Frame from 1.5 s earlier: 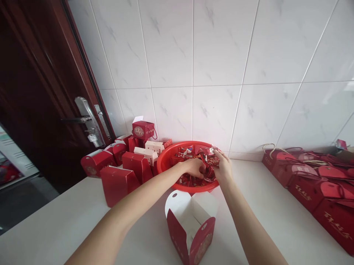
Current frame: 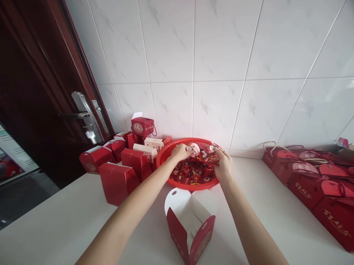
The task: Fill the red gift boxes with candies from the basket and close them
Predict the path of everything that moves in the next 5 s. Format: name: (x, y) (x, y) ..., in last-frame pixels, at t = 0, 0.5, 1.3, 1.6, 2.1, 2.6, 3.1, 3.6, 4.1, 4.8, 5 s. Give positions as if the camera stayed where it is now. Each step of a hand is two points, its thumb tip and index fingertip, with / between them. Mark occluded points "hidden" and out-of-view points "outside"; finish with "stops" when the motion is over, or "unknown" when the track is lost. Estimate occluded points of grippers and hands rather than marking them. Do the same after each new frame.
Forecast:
yellow wrapped candy: hidden hidden (195, 165) (195, 163) (196, 175) stops
small orange-red candy: hidden hidden hidden hidden hidden (194, 166) (193, 151) (191, 158) (186, 218) hidden hidden
red candy with white round label: (212, 149) (212, 149) (211, 149) (211, 149) (210, 150) (209, 150) (207, 150) (201, 154) (201, 155) (194, 151) (194, 148)
left hand: (193, 152)/(187, 155) (197, 186)/(201, 183) (195, 162)/(194, 163) (196, 160)/(196, 160) (192, 170)/(196, 169) (194, 163)/(198, 161) (193, 146)/(192, 145) (195, 151)/(196, 150) (192, 183)/(200, 177) (198, 156)/(197, 150) (195, 151)/(194, 142)
right hand: (212, 147)/(216, 150) (212, 146)/(216, 151) (212, 147)/(216, 151) (211, 147)/(215, 151) (211, 147)/(214, 150) (210, 147)/(213, 150) (208, 147)/(210, 150) (201, 149)/(205, 152) (201, 150)/(205, 152) (196, 147)/(201, 151) (197, 148)/(200, 152)

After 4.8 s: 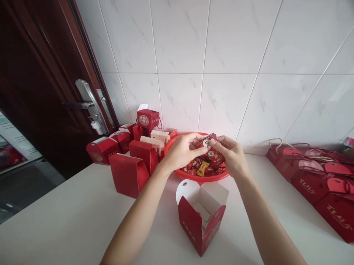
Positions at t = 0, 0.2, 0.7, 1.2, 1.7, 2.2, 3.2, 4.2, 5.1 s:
red candy with white round label: (206, 144) (207, 141) (208, 142) (206, 143) (207, 143) (205, 143) (204, 143) (205, 146) (203, 213)
red snack packet with flower print: (215, 158) (216, 159) (218, 161) (220, 164) (219, 164) (220, 166) (219, 167) (224, 170) (221, 161)
left hand: (210, 149)/(208, 143) (208, 144)/(205, 135) (207, 146)/(207, 133) (208, 149)/(208, 136) (209, 145)/(207, 136) (208, 145)/(205, 136) (212, 146)/(207, 135) (209, 148)/(207, 141) (222, 168)/(207, 175)
right hand: (211, 140)/(213, 144) (212, 140)/(213, 145) (213, 141)/(216, 149) (212, 143)/(219, 154) (212, 143)/(215, 150) (213, 142)/(214, 152) (210, 145)/(212, 151) (212, 149)/(216, 151) (213, 139)/(218, 146)

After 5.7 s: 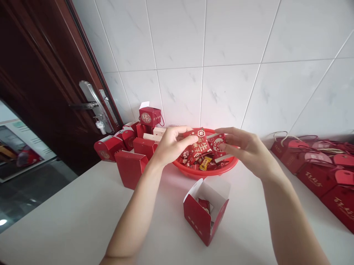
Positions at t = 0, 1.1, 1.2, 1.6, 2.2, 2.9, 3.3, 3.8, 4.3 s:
red gift box with rounded flaps: (206, 211) (206, 211) (205, 209) (214, 212) (208, 206) (203, 207) (203, 209) (206, 203) (206, 205)
red snack packet with flower print: (199, 144) (215, 152) (215, 155) (218, 186) (214, 191) (207, 204) (207, 201) (207, 198) (207, 198)
red snack packet with silver edges: (220, 147) hidden hidden (206, 208) hidden hidden hidden hidden hidden
left hand: (202, 137)/(199, 142) (206, 184)/(195, 181) (198, 188)/(188, 189) (202, 186)/(193, 190) (199, 179)/(188, 181) (197, 179)/(188, 186) (198, 178)/(187, 185) (199, 176)/(189, 183) (195, 177)/(202, 182)
right hand: (218, 144)/(213, 134) (216, 159)/(222, 164) (218, 163)/(221, 164) (225, 191)/(219, 189) (221, 188)/(219, 195) (215, 199)/(214, 211) (211, 200)/(204, 205) unknown

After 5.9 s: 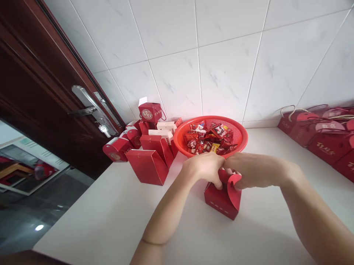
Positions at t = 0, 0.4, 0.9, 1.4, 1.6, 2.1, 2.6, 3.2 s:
red gift box with rounded flaps: (223, 194) (224, 193) (223, 194) (228, 198) (230, 200) (236, 201) (240, 187) (266, 184)
left hand: (220, 191)/(224, 176) (227, 189)/(232, 174) (221, 187)/(219, 180) (222, 192)/(220, 188) (222, 191)/(223, 191) (236, 197)/(236, 190) (236, 180)/(237, 175) (229, 184)/(229, 165)
right hand: (236, 183)/(242, 176) (239, 184)/(242, 174) (230, 184)/(239, 180) (236, 185)/(233, 182) (239, 188)/(234, 182) (240, 189)/(235, 182) (235, 189)/(234, 176) (271, 188)/(261, 169)

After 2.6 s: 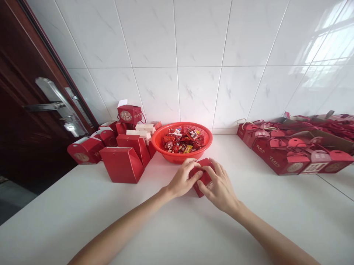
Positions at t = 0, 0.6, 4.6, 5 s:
red gift box with rounded flaps: (203, 177) (221, 173) hidden hidden
red gift box with cord handle: (129, 116) (129, 116) (159, 99) (197, 177)
left hand: (200, 171)/(202, 168) (196, 177)/(197, 162) (152, 105)/(150, 86) (193, 196)/(193, 160)
right hand: (199, 179)/(199, 169) (223, 175)/(218, 162) (201, 166)/(196, 165) (204, 153)/(205, 139)

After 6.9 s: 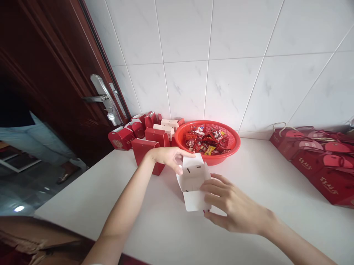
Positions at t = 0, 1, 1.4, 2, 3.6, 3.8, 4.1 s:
left hand: (186, 178)/(198, 161) (202, 151)/(204, 140) unknown
right hand: (204, 212)/(209, 212) (241, 161)/(237, 170) (236, 160)/(232, 168) (232, 132)/(229, 136) (219, 129)/(221, 130) stops

